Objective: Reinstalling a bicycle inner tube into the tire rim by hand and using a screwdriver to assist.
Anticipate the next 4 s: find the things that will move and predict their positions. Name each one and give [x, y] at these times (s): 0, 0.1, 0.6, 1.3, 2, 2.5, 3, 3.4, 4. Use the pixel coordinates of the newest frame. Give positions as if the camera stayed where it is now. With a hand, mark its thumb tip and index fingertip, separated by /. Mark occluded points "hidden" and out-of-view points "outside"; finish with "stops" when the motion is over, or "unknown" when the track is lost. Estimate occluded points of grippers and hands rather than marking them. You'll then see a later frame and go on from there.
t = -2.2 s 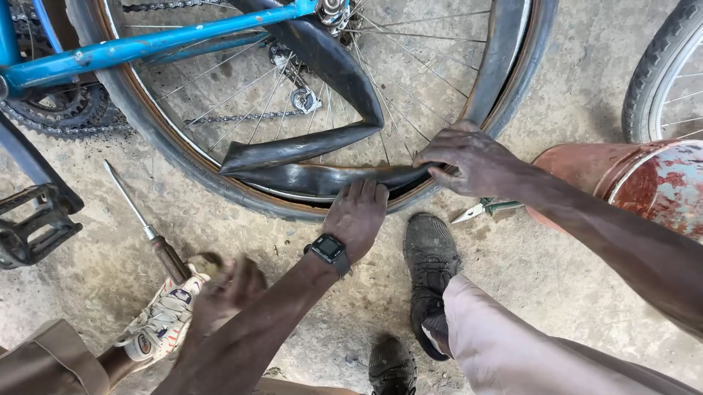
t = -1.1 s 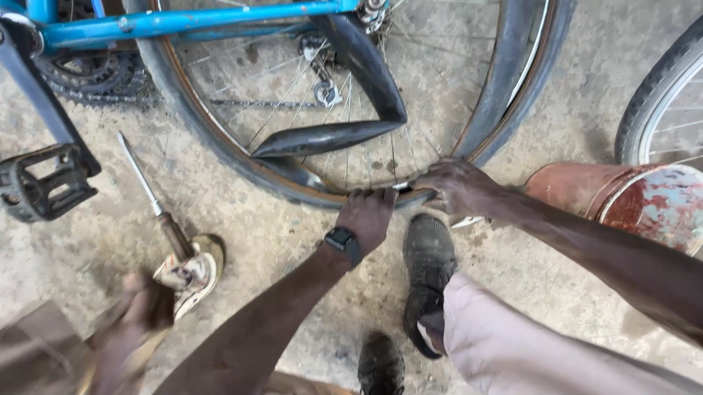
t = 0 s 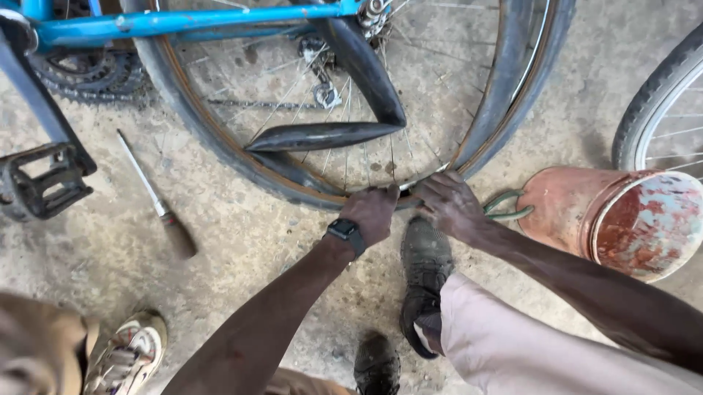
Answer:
spoked bicycle wheel with worn tire: [357, 46] [352, 50] [352, 47] [351, 49] [346, 22] [364, 4] [349, 16] [373, 40] [361, 104]
left hand: [378, 218]/[392, 195] [379, 218]/[391, 194] [388, 212]/[387, 212] [395, 215]/[395, 197] [412, 165]/[402, 156] [409, 169]/[408, 176] [409, 178]/[401, 165] [406, 174]/[399, 168] [420, 188]/[421, 164]
right hand: [410, 206]/[418, 198] [410, 207]/[415, 198] [411, 213]/[414, 197] [415, 198]/[417, 193] [424, 192]/[421, 169] [428, 209]/[434, 186] [424, 200]/[424, 193] [448, 200]/[436, 172] [372, 222]/[377, 217]

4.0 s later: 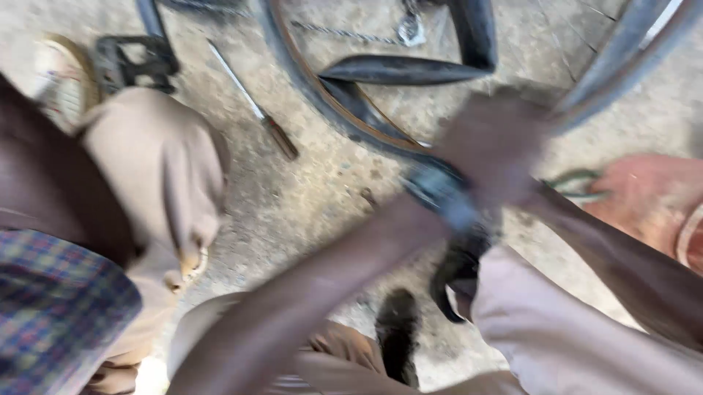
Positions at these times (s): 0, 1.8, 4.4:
spoked bicycle wheel with worn tire: [467, 33] outside outside
left hand: [532, 119]/[540, 92] [506, 146]/[499, 147] [495, 146]/[486, 155]
right hand: [447, 167]/[452, 163] [608, 108]/[590, 71] [534, 144]/[526, 119]

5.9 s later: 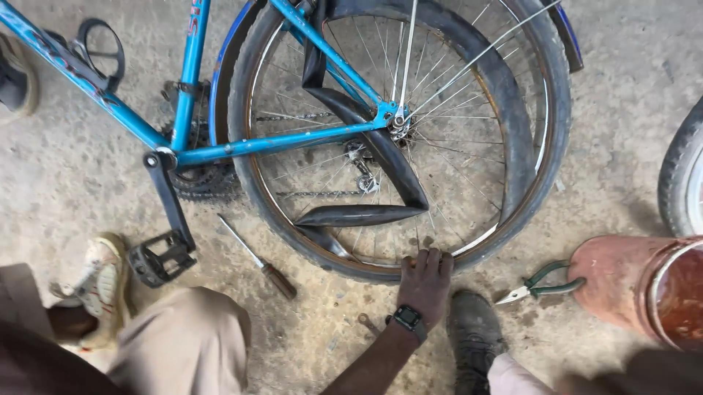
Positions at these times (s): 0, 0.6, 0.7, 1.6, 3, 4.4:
black inner tube: [415, 206] [421, 210] [419, 212] [351, 202] [385, 229] [395, 232]
spoked bicycle wheel with worn tire: [398, 121] [394, 130] [392, 133] [402, 133] [402, 144] [392, 182]
left hand: [440, 278]/[448, 258] [472, 288]/[473, 258] [473, 290]/[473, 259] [320, 192]/[313, 204] [386, 302]/[395, 278] [441, 296]/[444, 285]
right hand: [597, 347]/[562, 294] [527, 238]/[514, 219] [528, 242]/[512, 217] [409, 292]/[402, 276] [424, 295]/[432, 263] [437, 288]/[426, 256]

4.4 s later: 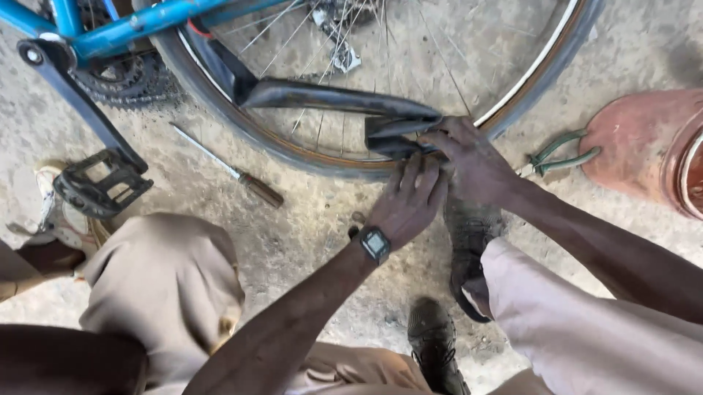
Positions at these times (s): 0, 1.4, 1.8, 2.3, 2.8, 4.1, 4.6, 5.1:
black inner tube: [379, 112] [358, 116] [337, 111] [300, 27] [313, 51] hidden hidden hidden
spoked bicycle wheel with worn tire: [368, 38] outside outside outside outside outside outside outside
left hand: [437, 182]/[440, 169] [401, 178]/[387, 157] [356, 150]/[327, 134] [331, 178]/[321, 148] [372, 191]/[364, 167] [505, 90]/[500, 94] unknown
right hand: [432, 173]/[418, 136] [443, 101]/[448, 80] [439, 107]/[474, 68] [411, 164]/[407, 161] [397, 193]/[393, 169] [460, 123]/[456, 119] unknown

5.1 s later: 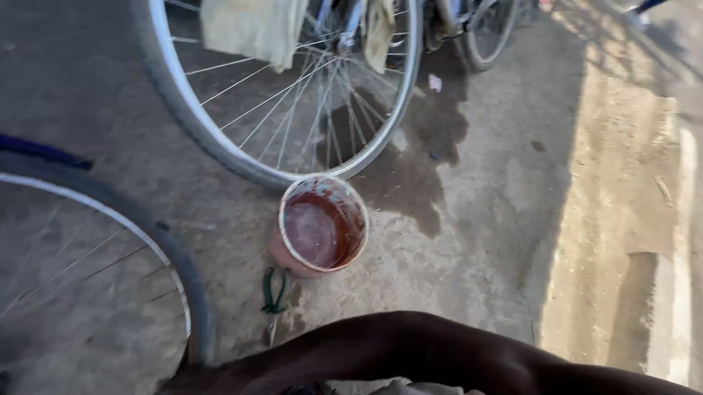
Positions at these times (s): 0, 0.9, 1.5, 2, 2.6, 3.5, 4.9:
spoked bicycle wheel with worn tire: [77, 291] outside outside outside outside outside outside
left hand: [202, 393]/[179, 369] outside outside outside outside outside outside

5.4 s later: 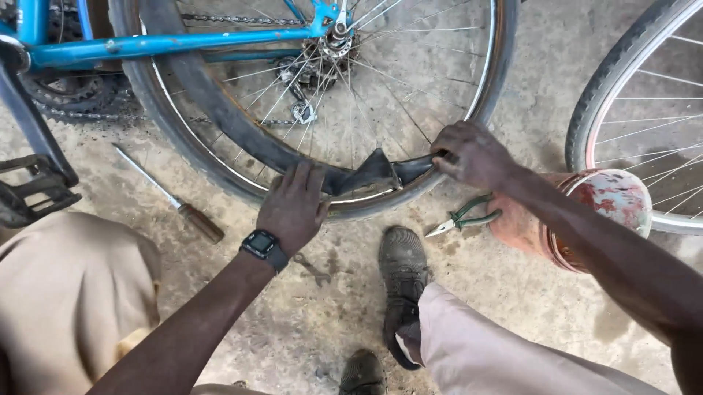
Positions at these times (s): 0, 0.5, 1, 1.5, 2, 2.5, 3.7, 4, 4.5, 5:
black inner tube: [280, 156] [293, 180] [272, 184] [259, 178] [250, 140] [240, 151] [232, 161] [241, 171] [263, 147] [268, 157]
spoked bicycle wheel with worn tire: [324, 57] [324, 63] [325, 59] [326, 57] [338, 50] [333, 45] [353, 30] [355, 38] [360, 14] [338, 53]
left hand: [326, 208]/[321, 172] [291, 191]/[288, 169] [343, 211]/[345, 202] [354, 219]/[355, 207] [316, 213]/[320, 185] [312, 196]/[332, 177] [335, 186]/[339, 177] [350, 210]/[344, 198] [357, 209]/[344, 184] [342, 210]/[329, 207]
right hand: [431, 165]/[433, 154] [408, 181]/[416, 174] [386, 190]/[389, 182] [390, 209]/[388, 201] [384, 190]/[377, 178] [436, 164]/[443, 160] [353, 194]/[358, 186] [360, 202]/[363, 193] [361, 184]/[353, 171] [421, 161]/[414, 157]

